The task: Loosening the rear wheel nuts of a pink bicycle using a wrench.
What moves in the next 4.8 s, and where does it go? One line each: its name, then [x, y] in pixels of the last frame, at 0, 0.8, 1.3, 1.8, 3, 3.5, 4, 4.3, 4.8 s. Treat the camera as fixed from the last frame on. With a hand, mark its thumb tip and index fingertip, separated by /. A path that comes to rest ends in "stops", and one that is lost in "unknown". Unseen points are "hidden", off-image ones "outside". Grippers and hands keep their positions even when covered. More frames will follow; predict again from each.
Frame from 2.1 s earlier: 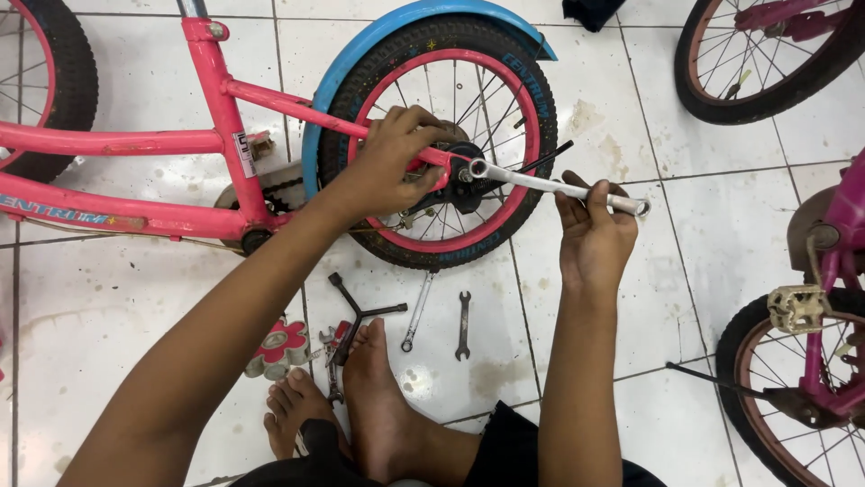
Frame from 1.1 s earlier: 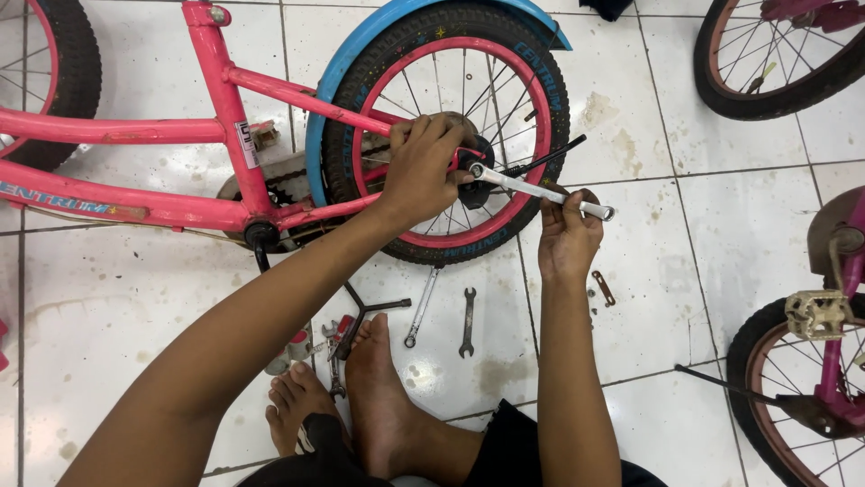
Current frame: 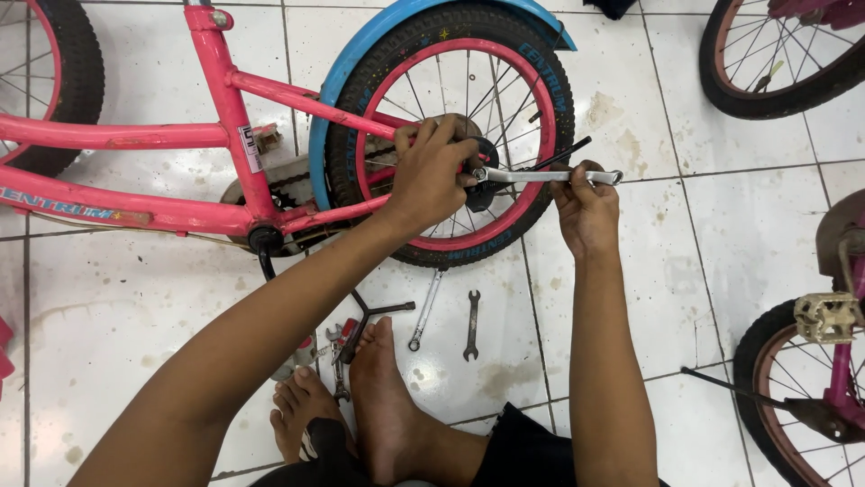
long silver ring wrench: [547, 176] [502, 50] [430, 222] [423, 228] [541, 206] [538, 190] [543, 184] [535, 196] [539, 182]
left hand: [477, 182]/[474, 171] [335, 81]/[345, 56] [342, 85]/[353, 81] [412, 197]/[424, 189] [479, 164]/[464, 145] [479, 176]/[461, 144] [472, 175]/[484, 166] stops
right hand: [583, 167]/[585, 168] [493, 68]/[493, 42] [399, 259]/[394, 241] [446, 220]/[440, 215] [519, 202]/[515, 198] [527, 194]/[519, 182] [523, 185]/[517, 174] [514, 196]/[516, 181] [604, 163]/[608, 177]

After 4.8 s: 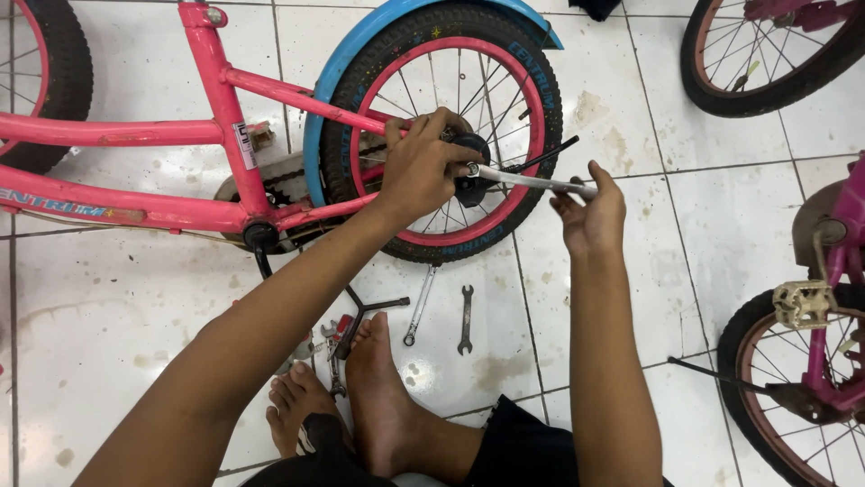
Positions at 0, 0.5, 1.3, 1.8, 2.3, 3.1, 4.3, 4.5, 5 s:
long silver ring wrench: [532, 181] [523, 100] [458, 248] [454, 255] [459, 234] [521, 194] [542, 139] [534, 104] [394, 180]
left hand: [470, 170]/[481, 160] [396, 121]/[431, 90] [462, 186]/[476, 160] [469, 253]/[447, 255] [459, 234]/[460, 233] [453, 153]/[464, 157] [466, 172]/[463, 143] [460, 174]/[462, 130] [317, 41]/[314, 8]
right hand: [595, 162]/[599, 177] [558, 10]/outside [391, 275]/[399, 296] [388, 310]/[393, 326] [453, 267]/[486, 244] [551, 194]/[535, 186] [559, 118]/[569, 110] [546, 86]/[566, 62] [383, 209]/[354, 173]

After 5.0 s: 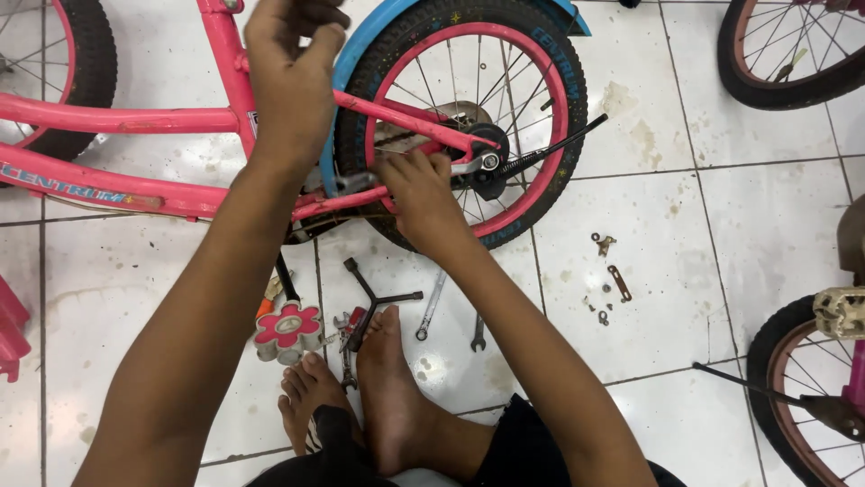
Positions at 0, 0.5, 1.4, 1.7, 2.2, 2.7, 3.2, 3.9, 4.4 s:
long silver ring wrench: [412, 174] [432, 214] [508, 209] [560, 211] [585, 176] [572, 164] [569, 131] [422, 110] [435, 216]
left hand: [333, 33]/outside [462, 199]/[457, 189] [486, 136]/[495, 133] [505, 170]/[505, 169] [475, 164]/[490, 129] [489, 173]/[485, 142] [490, 171]/[490, 138] [330, 35]/outside [469, 203]/[461, 188]
right hand: [401, 203]/[371, 167] [411, 236]/[396, 233] [545, 256]/[548, 234] [603, 214]/[576, 201] [623, 164]/[599, 177] [601, 150]/[584, 161] [590, 106]/[579, 124] [419, 119]/[402, 99] [412, 229]/[395, 226]

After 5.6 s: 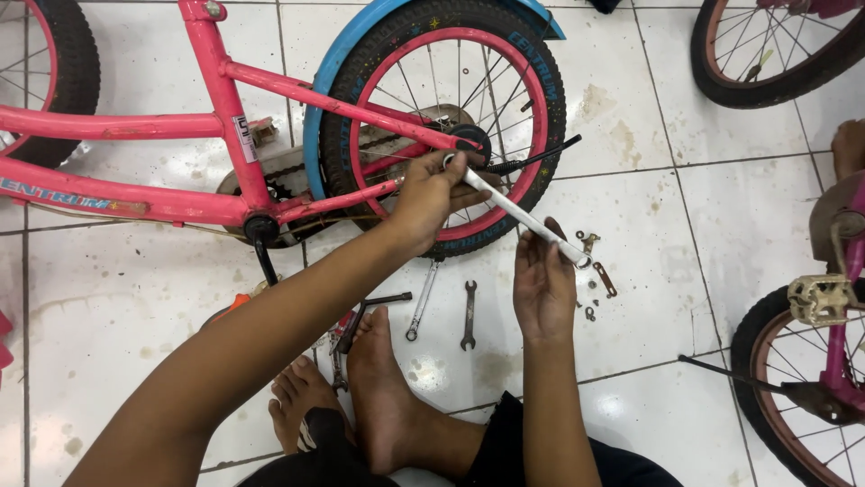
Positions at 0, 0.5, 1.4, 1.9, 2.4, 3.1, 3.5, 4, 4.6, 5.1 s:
long silver ring wrench: [518, 212] [559, 187] [544, 162] [538, 100] [397, 144] [441, 224] [452, 234] [446, 249] [454, 264] [591, 341]
pink bicycle with blue fender: [242, 137] [242, 137] [242, 137] [242, 137] [242, 137] [242, 137] [242, 137] [242, 137] [242, 137] [252, 176]
left hand: [459, 151]/[479, 159] [480, 161]/[482, 137] [468, 168]/[460, 138] [421, 127]/[433, 104] [310, 52]/[318, 16] [443, 210]/[441, 194] [462, 217]/[460, 200] [441, 210]/[459, 187] [330, 240]/[345, 212] [293, 180]/[325, 167]
right hand: [553, 245]/[548, 220] [589, 181]/[585, 187] [569, 148]/[573, 153] [546, 84]/[546, 69] [403, 154]/[379, 130] [414, 251]/[423, 249] [437, 255]/[447, 246] [448, 270]/[445, 253] [462, 287]/[454, 277] [616, 367]/[618, 350]

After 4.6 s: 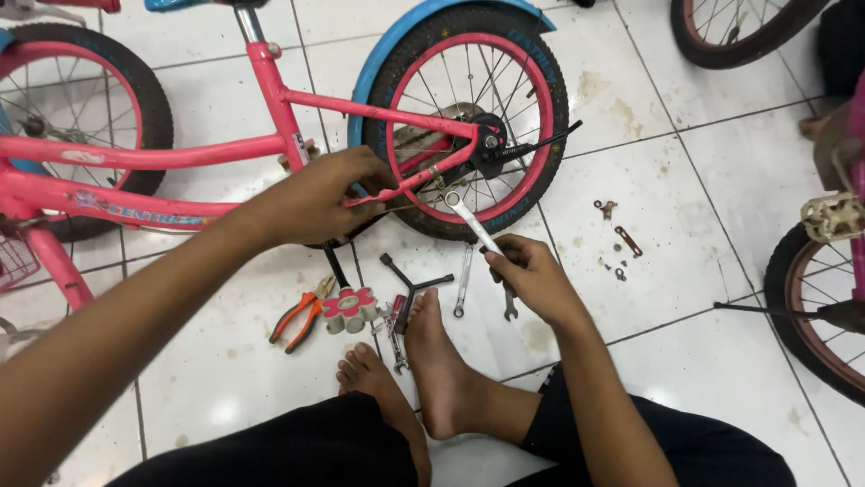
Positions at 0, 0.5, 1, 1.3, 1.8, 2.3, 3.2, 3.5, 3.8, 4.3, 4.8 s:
long silver ring wrench: [484, 238] [606, 288] [633, 213] [606, 131] [550, 173] [560, 164] [541, 165] [539, 172] [537, 193] [549, 159] [474, 92]
pink bicycle with blue fender: [295, 149] [316, 176] [289, 133] [242, 146] [285, 157] [295, 142] [286, 169] [286, 172] [284, 172] [285, 167] [292, 143]
silver axle nut: [491, 141] [491, 141] [491, 141] [491, 141] [491, 141] [491, 141] [472, 163] [475, 171] [476, 172] [482, 181] [477, 160]
left hand: [376, 205]/[388, 184] [348, 158]/[372, 150] [413, 133]/[430, 123] [439, 128]/[442, 126] [470, 150]/[473, 152] [470, 136]/[476, 135] [472, 188]/[470, 150] [472, 187]/[469, 148] [468, 181]/[470, 148] [466, 181]/[471, 149] [488, 94]/[493, 96]
right hand: [492, 257]/[485, 252] [628, 306]/[634, 298] [647, 223]/[657, 238] [598, 134]/[635, 150] [535, 183]/[531, 181] [545, 165]/[543, 169] [526, 168]/[529, 169] [532, 164]/[569, 145] [553, 183]/[578, 191] [577, 130]/[591, 135] [460, 60]/[467, 51]

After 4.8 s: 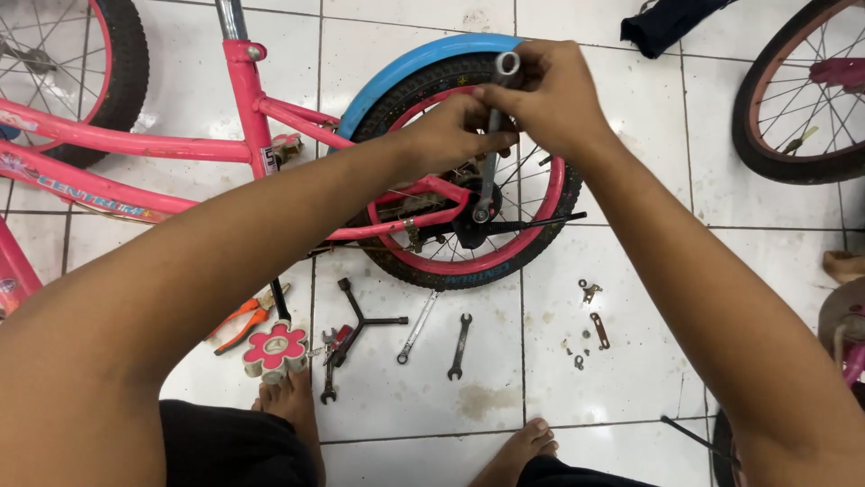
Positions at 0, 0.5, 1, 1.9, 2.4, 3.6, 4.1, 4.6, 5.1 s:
long silver ring wrench: [493, 135] [428, 163] [408, 224] [545, 268] [542, 238] [462, 131] [405, 201] [448, 273] [557, 251]
left hand: [508, 142]/[512, 139] [428, 144]/[423, 141] [369, 269]/[337, 250] [474, 344]/[463, 337] [461, 252]/[476, 170] [492, 75]/[498, 82] [379, 200]/[366, 203] [434, 304]/[430, 310] [494, 290]/[488, 284]
right hand: [484, 96]/[494, 87] [468, 218]/[467, 217] [487, 282]/[492, 274] [529, 268]/[521, 259] [535, 237]/[529, 236] [468, 182]/[470, 174] [481, 229]/[469, 222] [492, 283]/[488, 278] [545, 231]/[532, 246]

